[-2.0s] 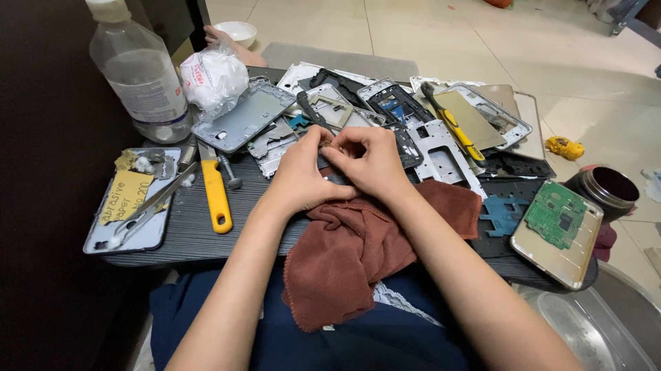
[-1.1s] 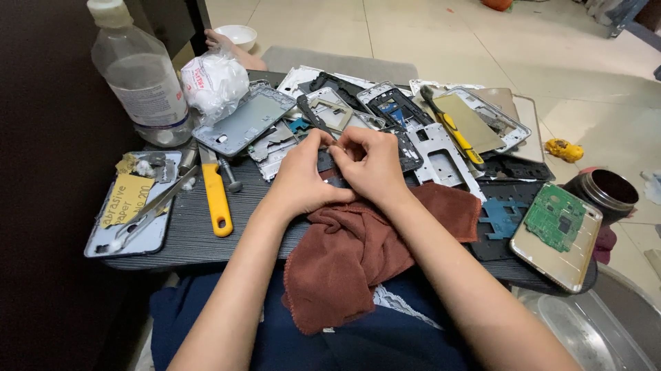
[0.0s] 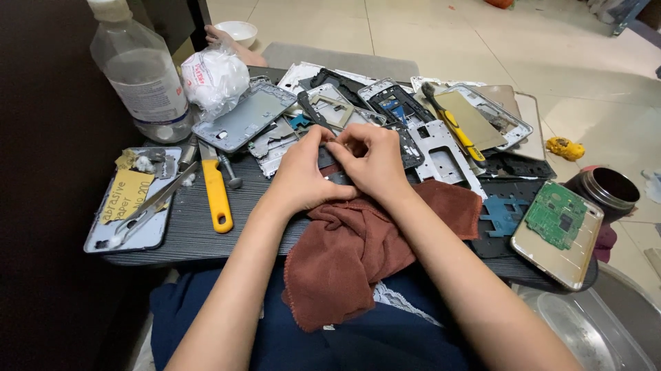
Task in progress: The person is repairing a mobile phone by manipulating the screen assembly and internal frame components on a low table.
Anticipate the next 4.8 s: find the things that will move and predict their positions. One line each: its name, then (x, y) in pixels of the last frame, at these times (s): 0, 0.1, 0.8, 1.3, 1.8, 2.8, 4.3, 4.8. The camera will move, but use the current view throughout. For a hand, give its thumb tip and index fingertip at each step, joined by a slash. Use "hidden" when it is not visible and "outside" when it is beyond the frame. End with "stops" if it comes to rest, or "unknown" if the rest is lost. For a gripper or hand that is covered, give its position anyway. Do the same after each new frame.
small piece of abrasive paper: hidden hidden hidden (335, 142) (337, 139) (343, 134) (395, 100) (320, 140)
left hand: (360, 193)/(333, 146) (360, 192)/(333, 146) (359, 193)/(334, 147) (360, 193)/(334, 145) (358, 193)/(333, 146) (359, 196)/(336, 140) (354, 150)/(356, 131) (294, 126)/(333, 119)
right hand: (335, 148)/(335, 148) (337, 147)/(336, 147) (332, 151)/(333, 148) (334, 149)/(336, 149) (337, 146)/(342, 150) (347, 133)/(352, 138) (396, 99)/(398, 102) (319, 145)/(327, 148)

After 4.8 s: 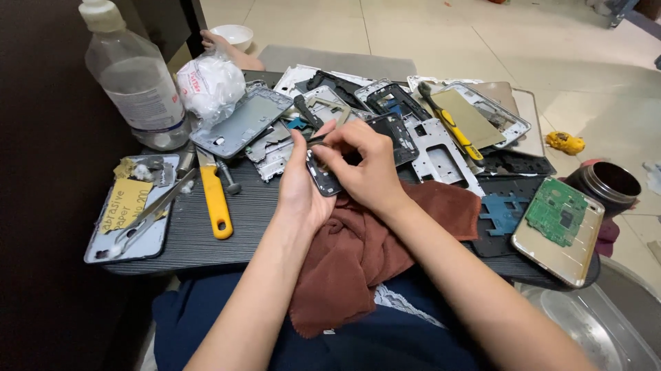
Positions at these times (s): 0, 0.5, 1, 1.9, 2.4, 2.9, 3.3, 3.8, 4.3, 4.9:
small piece of abrasive paper: (316, 143) (319, 139) (318, 140) (325, 135) (329, 132) (327, 134) (330, 132) (317, 141) stops
right hand: (315, 148)/(323, 150) (320, 141)/(327, 144) (317, 140)/(323, 143) (321, 135)/(328, 140) (327, 134)/(332, 139) (326, 135)/(332, 141) (328, 135)/(334, 140) (320, 148)/(325, 151) (310, 151)/(315, 151) (313, 153)/(317, 151)

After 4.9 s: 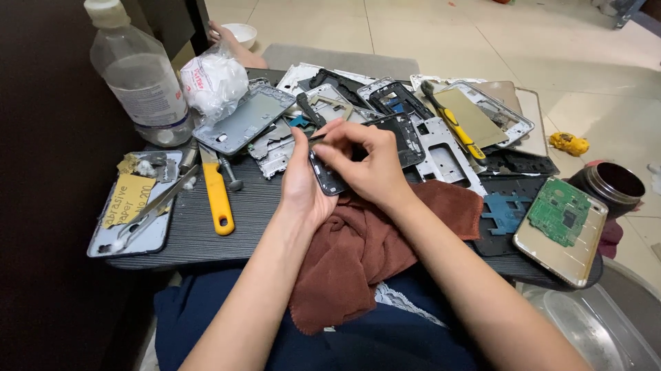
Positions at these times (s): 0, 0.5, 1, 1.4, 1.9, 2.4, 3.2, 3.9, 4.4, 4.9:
small piece of abrasive paper: (317, 142) (322, 137) (317, 146) (315, 147) (322, 135) (320, 140) (325, 136) (330, 132) (333, 129) (328, 134)
right hand: (316, 151)/(320, 148) (321, 143)/(321, 143) (322, 148)/(322, 147) (318, 146)/(318, 148) (324, 138)/(327, 140) (322, 142)/(324, 146) (326, 137)/(330, 142) (330, 132)/(334, 137) (328, 131)/(332, 137) (329, 137)/(331, 139)

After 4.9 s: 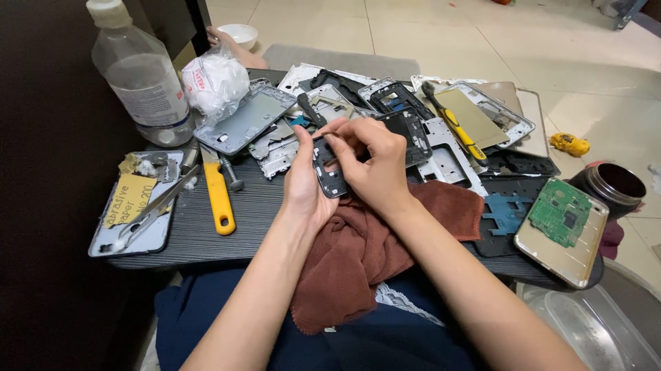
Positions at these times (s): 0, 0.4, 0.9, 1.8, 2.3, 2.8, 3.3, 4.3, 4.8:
black phone mid-frame: (372, 153) (371, 152) (373, 154) (372, 151) (378, 140) (382, 141) (375, 133) (379, 134) (380, 137)
left hand: (294, 129)/(337, 123) (293, 127)/(338, 119) (295, 128)/(338, 122) (293, 130)/(336, 124) (300, 107)/(349, 100) (301, 109)/(352, 107) (293, 110)/(342, 105) (293, 109)/(344, 104) (299, 108)/(347, 106)

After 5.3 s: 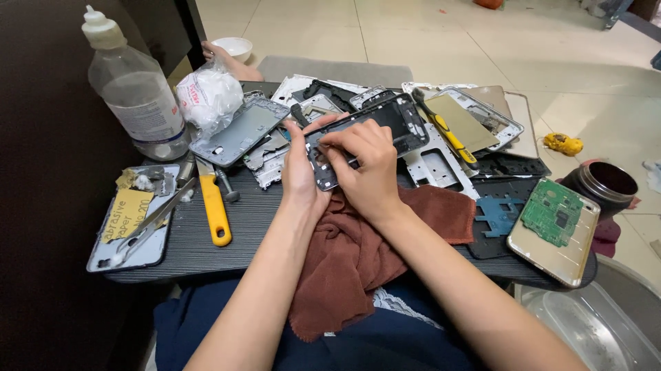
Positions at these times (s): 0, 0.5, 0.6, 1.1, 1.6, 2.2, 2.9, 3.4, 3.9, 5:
black phone mid-frame: (367, 141) (366, 142) (367, 142) (369, 145) (369, 146) (371, 150) stops
small piece of abrasive paper: (323, 148) (325, 146) (325, 143) (325, 143) (320, 149) (325, 140) (315, 154) (324, 140) (314, 158) (317, 156)
left hand: (281, 123)/(330, 114) (281, 122)/(329, 116) (282, 123)/(329, 116) (287, 122)/(334, 118) (288, 121)/(336, 118) (295, 119)/(342, 118) (291, 120)/(343, 118) (294, 121)/(342, 121) (286, 122)/(342, 118) (289, 122)/(343, 121)
right hand: (322, 143)/(320, 143) (326, 141)/(322, 141) (326, 140)/(324, 139) (326, 142)/(323, 139) (323, 146)/(318, 145) (328, 140)/(324, 138) (317, 151)/(311, 148) (329, 142)/(325, 140) (317, 159)/(312, 155) (320, 157)/(319, 156)

